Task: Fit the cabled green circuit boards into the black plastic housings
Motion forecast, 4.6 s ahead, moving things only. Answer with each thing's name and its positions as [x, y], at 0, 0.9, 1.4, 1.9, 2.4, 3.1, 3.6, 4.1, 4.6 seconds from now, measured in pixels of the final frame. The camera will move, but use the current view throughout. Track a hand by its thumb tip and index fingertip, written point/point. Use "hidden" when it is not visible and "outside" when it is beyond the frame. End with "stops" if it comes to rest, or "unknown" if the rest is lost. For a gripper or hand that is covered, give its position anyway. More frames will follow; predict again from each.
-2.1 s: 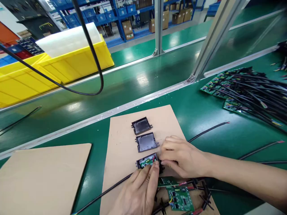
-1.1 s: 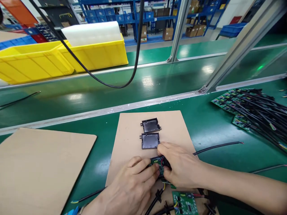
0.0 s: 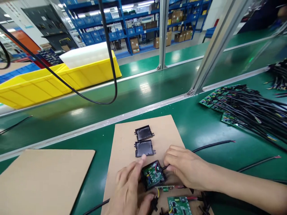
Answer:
black housing with cabled green circuit board: [153, 175] [89, 117] stops
black plastic housing: [144, 148] [149, 156] [151, 161] [149, 168] [149, 176] [150, 175] [149, 173] [152, 173] [160, 172]
cabled green circuit board: [165, 188] [165, 184] [156, 175] [149, 167] [148, 176] [149, 176] [149, 174] [151, 175] [159, 172]
left hand: [143, 190]/[146, 165] [143, 171]/[151, 164] [152, 183]/[154, 188] [147, 183]/[149, 157] [150, 190]/[145, 175] [133, 181]/[139, 186] [134, 181]/[138, 184] [138, 175]/[141, 179] [160, 202]/[161, 177]
right hand: [171, 168]/[170, 173] [185, 187]/[188, 195] [163, 188]/[151, 177] [154, 168]/[154, 163] [155, 170]/[153, 171] [153, 170]/[152, 172] [152, 168]/[153, 173] [141, 177]/[143, 163] [162, 187]/[156, 167]

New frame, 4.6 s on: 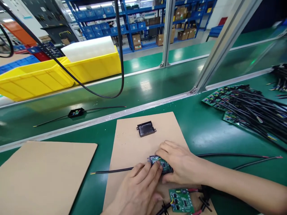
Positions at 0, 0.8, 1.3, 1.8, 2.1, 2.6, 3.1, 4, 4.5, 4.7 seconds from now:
black plastic housing: [161, 165] [155, 172] [157, 172] [156, 171] [154, 169] [154, 172] [121, 95] [95, 110] stops
cabled green circuit board: [161, 165] [153, 164] [149, 166] [153, 168] [155, 162] [157, 180] [122, 96] [95, 110] stops
black plastic housing: [146, 129] [146, 129] [146, 129] [146, 129] [146, 129] [146, 129] [146, 129] [146, 133] [152, 155] [157, 162]
left hand: [162, 192]/[163, 169] [151, 188]/[158, 178] [153, 186]/[158, 178] [155, 189]/[161, 178] [151, 185]/[163, 172] [145, 185]/[147, 161] [121, 102]/[119, 93] [91, 132]/[87, 126] [120, 135]/[117, 127] [157, 178]/[153, 150]
right hand: [163, 179]/[158, 160] [182, 165]/[181, 164] [178, 169]/[172, 176] [174, 168]/[171, 172] [171, 172]/[170, 173] [173, 169]/[165, 169] [167, 90]/[163, 86] [155, 137]/[152, 135] [162, 163]/[160, 160] [184, 183]/[180, 179]

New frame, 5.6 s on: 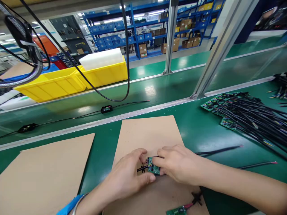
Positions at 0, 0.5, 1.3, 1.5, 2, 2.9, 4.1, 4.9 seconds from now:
black plastic housing: [153, 167] [156, 166] [155, 167] [156, 166] [155, 167] [155, 166] [152, 168] [158, 163]
left hand: [153, 175]/[150, 159] [148, 177]/[152, 161] [135, 170]/[143, 169] [137, 171]/[145, 166] [136, 170]/[143, 164] [139, 172]/[147, 162] [143, 168]/[148, 168] [158, 179]/[166, 169]
right hand: [161, 168]/[159, 166] [159, 163]/[160, 166] [159, 164]/[159, 166] [158, 165]/[158, 166] [156, 164]/[156, 165] [156, 163]/[155, 165] [153, 171]/[153, 169] [168, 176]/[163, 161]

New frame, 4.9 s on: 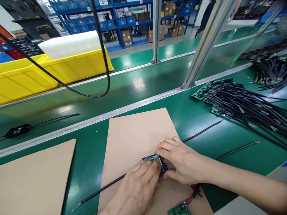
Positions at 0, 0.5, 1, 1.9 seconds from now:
left hand: [156, 181]/[163, 168] [151, 176]/[161, 173] [147, 178]/[160, 169] [149, 178]/[159, 167]
right hand: [166, 175]/[159, 160] [167, 172]/[159, 157] [172, 153]/[175, 159] [169, 158]/[166, 160]

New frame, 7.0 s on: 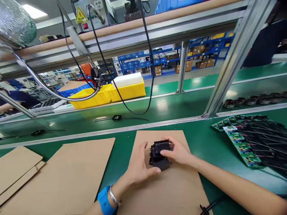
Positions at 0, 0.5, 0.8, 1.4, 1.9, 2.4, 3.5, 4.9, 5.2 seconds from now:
cabled green circuit board: hidden hidden hidden hidden outside outside [156, 174] [164, 183] [165, 184]
black plastic housing: [162, 147] [164, 139] [168, 131] [159, 138] stops
black plastic housing: [159, 150] [159, 140] [161, 142] [159, 148] stops
black plastic housing: [161, 164] [161, 165] [161, 165] [159, 171] [156, 159] [161, 163] stops
black plastic housing: [156, 158] [157, 157] [157, 157] [155, 162] [177, 168] [162, 180] [159, 184] [165, 189] [167, 190]
left hand: [160, 173]/[148, 142] [158, 137]/[158, 133] [160, 146]/[160, 142] [151, 171]/[158, 159] [152, 161]/[153, 165] [149, 169]/[157, 172] [156, 174]/[156, 172] [157, 191]/[158, 193] [160, 192]/[161, 196]

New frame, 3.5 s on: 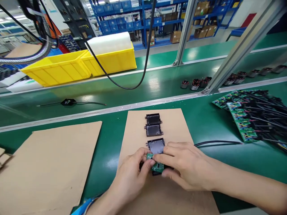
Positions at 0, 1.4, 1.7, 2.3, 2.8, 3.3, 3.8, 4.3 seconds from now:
cabled green circuit board: [155, 163] [163, 170] [164, 169] [164, 170] [164, 170] [166, 173] [165, 171] [163, 171]
black plastic housing: [157, 171] [163, 173] [165, 172] [161, 173] stops
left hand: [153, 160]/[153, 157] [154, 176]/[156, 178] [156, 175]/[158, 178] [158, 181]/[159, 161] [161, 180]/[159, 161] [153, 174]/[154, 183] [148, 181]/[154, 169] [149, 173]/[156, 170]
right hand: [164, 171]/[157, 163] [174, 173]/[173, 178] [171, 172]/[172, 179] [169, 171]/[168, 173] [168, 170]/[167, 172] [169, 166]/[166, 171] [167, 167]/[165, 170] [160, 165]/[164, 160]

